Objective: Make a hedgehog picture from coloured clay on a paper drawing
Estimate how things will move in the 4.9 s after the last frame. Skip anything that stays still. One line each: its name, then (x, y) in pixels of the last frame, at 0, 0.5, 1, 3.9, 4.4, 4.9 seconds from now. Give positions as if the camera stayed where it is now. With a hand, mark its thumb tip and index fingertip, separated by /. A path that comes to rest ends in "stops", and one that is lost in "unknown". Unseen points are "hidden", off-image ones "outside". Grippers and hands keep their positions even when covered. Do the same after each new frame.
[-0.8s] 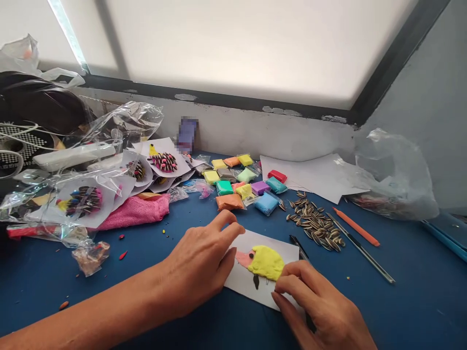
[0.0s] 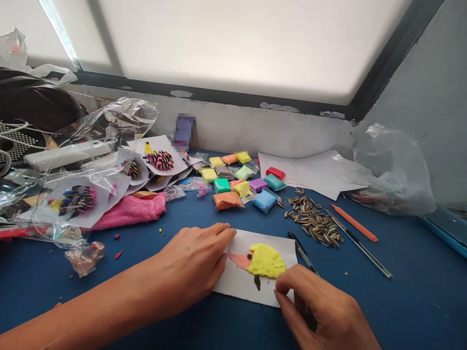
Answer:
small piece of black clay: hidden (281, 284) (271, 282) stops
left hand: (224, 249)/(233, 242) (233, 260)/(236, 268) (236, 311)/(236, 324) (241, 311)/(237, 310) (240, 309)/(235, 311) (240, 306)/(238, 306)
right hand: (281, 287)/(278, 298) (283, 291)/(267, 280) (278, 287)/(274, 291) (272, 308)/(253, 277) unknown

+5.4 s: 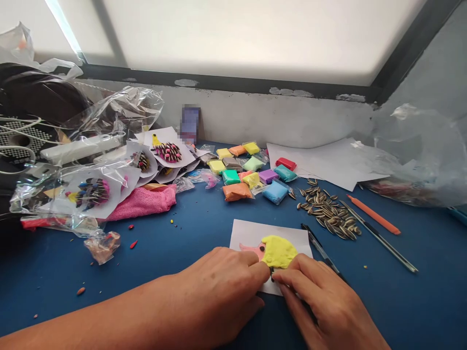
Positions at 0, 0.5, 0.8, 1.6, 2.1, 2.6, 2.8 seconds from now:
right hand: (286, 283)/(276, 286) (279, 278)/(276, 290) (302, 279)/(301, 281) unknown

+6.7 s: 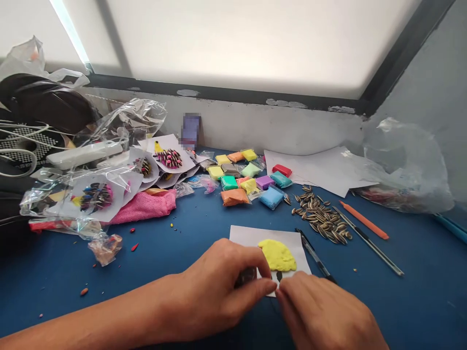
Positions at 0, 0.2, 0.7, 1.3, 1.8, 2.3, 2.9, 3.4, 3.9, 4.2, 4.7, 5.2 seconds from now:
clear bag of black clay: (247, 276) (251, 264) (260, 237) (265, 233) (287, 215) (283, 214) (268, 220) (258, 206) (275, 231) (271, 231) (268, 232) (276, 215)
left hand: (275, 282)/(269, 290) (264, 240)/(270, 236) (263, 225)/(264, 218) (259, 232)/(260, 220) (266, 276)/(262, 214) (254, 300)/(257, 226) (266, 220)/(266, 220) (267, 224)/(263, 199) (268, 216)/(265, 246) (270, 214)/(259, 224) (263, 208)/(256, 219) (254, 201)/(255, 203)
right hand: (285, 291)/(289, 310) (280, 259)/(290, 282) (271, 234)/(267, 246) (281, 233)/(274, 231) (301, 214)/(306, 221) (305, 214)/(304, 207) (294, 230)/(287, 223) (303, 218)/(296, 218) (282, 234)/(276, 239) (284, 233)/(278, 242) (286, 231)/(278, 237) (296, 222)/(292, 226)

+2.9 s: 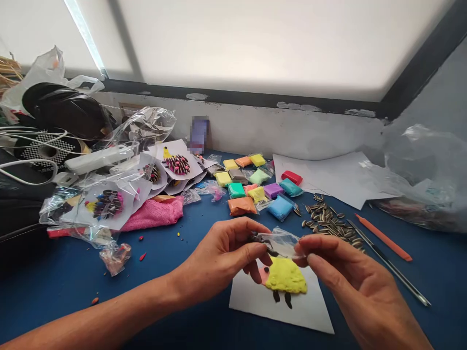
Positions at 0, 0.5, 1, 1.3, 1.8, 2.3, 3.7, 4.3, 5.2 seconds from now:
clear bag of black clay: (277, 242) (267, 228) (285, 257) (280, 257) (278, 258) (285, 236) (261, 192) (269, 192) (269, 192)
left hand: (275, 244)/(275, 240) (276, 249)/(271, 217) (277, 241)/(273, 271) (280, 240)/(267, 246) (272, 232)/(265, 240) (263, 223)/(263, 222) (293, 327)/(275, 332) (290, 328)/(274, 328) (284, 322)/(268, 327)
right hand: (306, 255)/(297, 244) (317, 245)/(308, 239) (292, 260)/(285, 262) (295, 260)/(287, 266) (297, 258)/(288, 259) (308, 248)/(302, 248) (250, 201)/(251, 190) (263, 211)/(264, 203) (273, 222)/(262, 220)

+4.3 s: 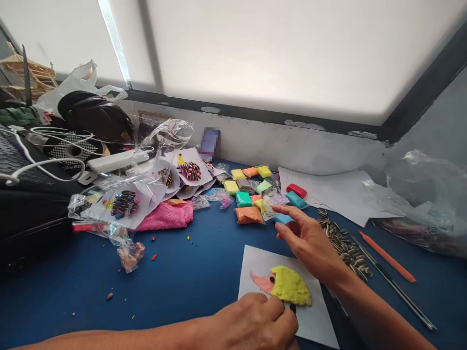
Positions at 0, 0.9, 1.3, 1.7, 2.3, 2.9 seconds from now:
orange clay packet: (249, 215) (249, 215) (250, 217) (248, 218) (247, 220) (291, 254)
left hand: (296, 339)/(279, 337) (289, 332)/(274, 336) (283, 333)/(279, 339) (278, 335)/(274, 339) (274, 332)/(273, 341) (295, 278)/(279, 233)
right hand: (270, 221)/(271, 214) (279, 233)/(268, 230) (263, 230)/(262, 219) (255, 227)/(257, 217) (245, 221)/(246, 212) (296, 248)/(278, 241)

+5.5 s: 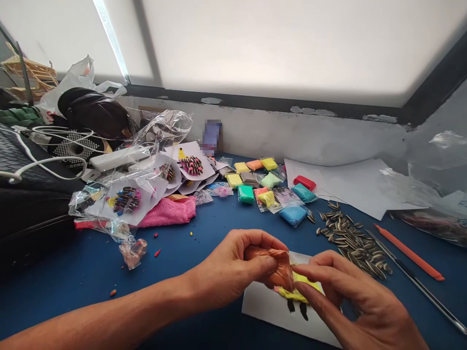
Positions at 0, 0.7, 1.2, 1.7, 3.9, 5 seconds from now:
orange clay packet: (276, 268) (276, 277) (256, 225) (248, 220) stops
left hand: (297, 261)/(289, 256) (317, 309)/(291, 277) (265, 224)/(269, 222) (291, 252)/(293, 259) (314, 280)/(291, 309) (249, 294)/(260, 269)

